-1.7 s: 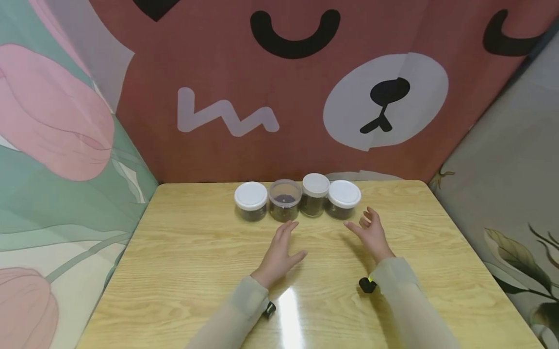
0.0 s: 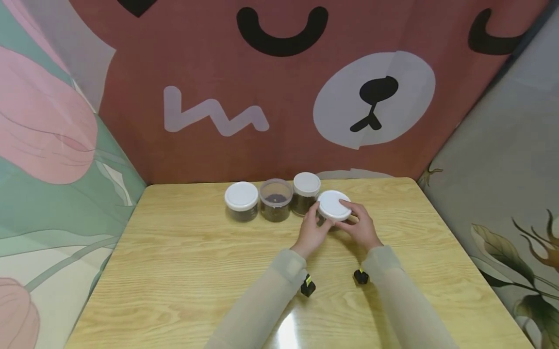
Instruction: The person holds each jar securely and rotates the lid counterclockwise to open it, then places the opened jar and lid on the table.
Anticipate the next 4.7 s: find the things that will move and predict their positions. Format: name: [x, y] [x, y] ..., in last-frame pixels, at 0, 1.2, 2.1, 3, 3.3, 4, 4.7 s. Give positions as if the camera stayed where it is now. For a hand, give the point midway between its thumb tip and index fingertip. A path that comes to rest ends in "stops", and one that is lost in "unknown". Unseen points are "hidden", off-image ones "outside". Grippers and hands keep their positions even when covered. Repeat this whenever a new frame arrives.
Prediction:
wide clear jar of tea leaves: [331, 221] [318, 239] [300, 252] [293, 262] stops
wide white lid: [335, 205] [321, 220] [301, 234] [293, 243] stops
left hand: [328, 210] [313, 216] [293, 227] [285, 234] [285, 233] [315, 255] [317, 247]
right hand: [340, 212] [328, 229] [309, 240] [296, 250] stops

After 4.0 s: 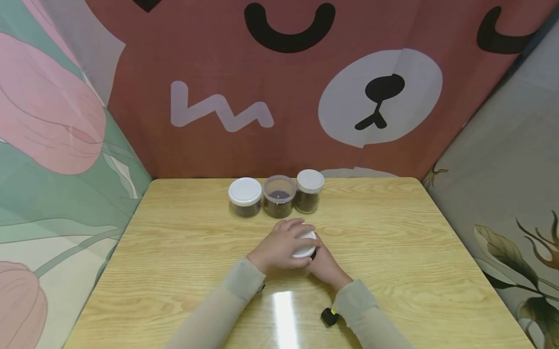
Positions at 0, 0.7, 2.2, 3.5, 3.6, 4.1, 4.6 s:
left hand: [318, 251] [320, 244] [318, 244] [317, 251] [317, 249] [317, 242] [317, 238]

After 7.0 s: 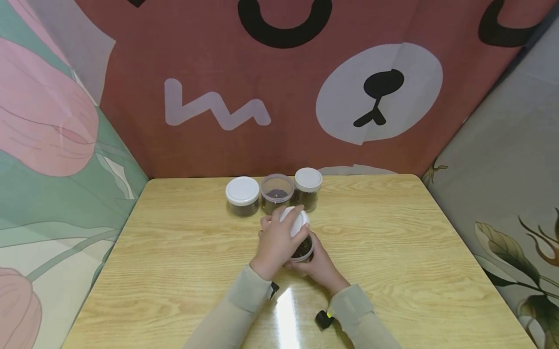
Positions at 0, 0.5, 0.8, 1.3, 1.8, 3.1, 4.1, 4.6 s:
wide white lid: [294, 222] [281, 218] [274, 220] [262, 233] [261, 239] [256, 248] stops
left hand: [307, 216] [290, 209] [279, 209] [261, 214] [260, 221] [250, 231] [249, 235] [262, 228]

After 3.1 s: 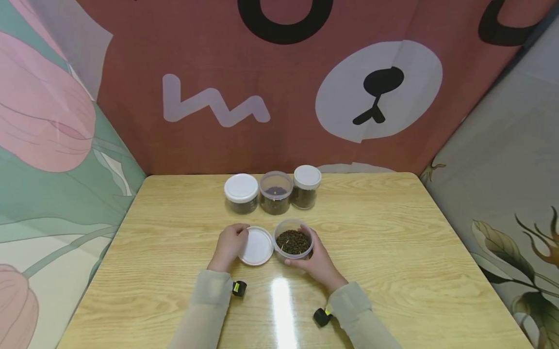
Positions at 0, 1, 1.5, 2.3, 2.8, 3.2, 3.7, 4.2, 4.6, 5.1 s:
wide clear jar of tea leaves: [293, 243] [292, 244] [292, 244] [293, 243] [293, 243] [294, 243] [297, 241] [315, 227] [325, 216] [333, 207]
left hand: [249, 228] [247, 233] [261, 226] [285, 236] [290, 241] [290, 241] [295, 239] [311, 226] [322, 215] [326, 207]
right hand: [295, 242] [295, 243] [295, 243] [296, 243] [297, 243] [299, 243] [303, 242] [320, 229] [333, 217] [340, 210]

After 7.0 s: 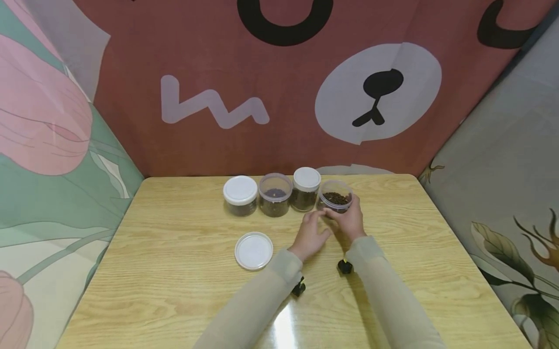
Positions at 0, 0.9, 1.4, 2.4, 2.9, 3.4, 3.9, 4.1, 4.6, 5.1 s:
tall narrow clear jar: [304, 197] [304, 197] [304, 196] [307, 204] [303, 216] [301, 229] [296, 238] [296, 241] stops
small white lid: [307, 177] [307, 177] [307, 178] [308, 186] [305, 198] [302, 208] [299, 218] [299, 221] [298, 225] [297, 226]
left hand: [329, 221] [307, 196] [302, 185] [304, 193] [298, 199] [302, 208] [302, 219] [301, 221] [298, 225] [297, 225]
right hand: [340, 202] [339, 184] [319, 179] [313, 187] [309, 199] [307, 209] [305, 219] [305, 221] [302, 227] [295, 233]

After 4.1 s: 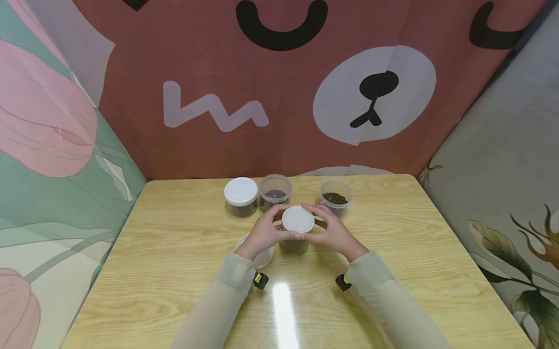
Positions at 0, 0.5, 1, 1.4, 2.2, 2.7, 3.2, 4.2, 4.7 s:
left hand: [300, 221] [297, 224] [297, 225] [299, 226] [318, 235] [317, 230] [316, 227] [314, 224] [311, 227]
right hand: [304, 220] [301, 227] [295, 232] [295, 233] [291, 237] [293, 233] stops

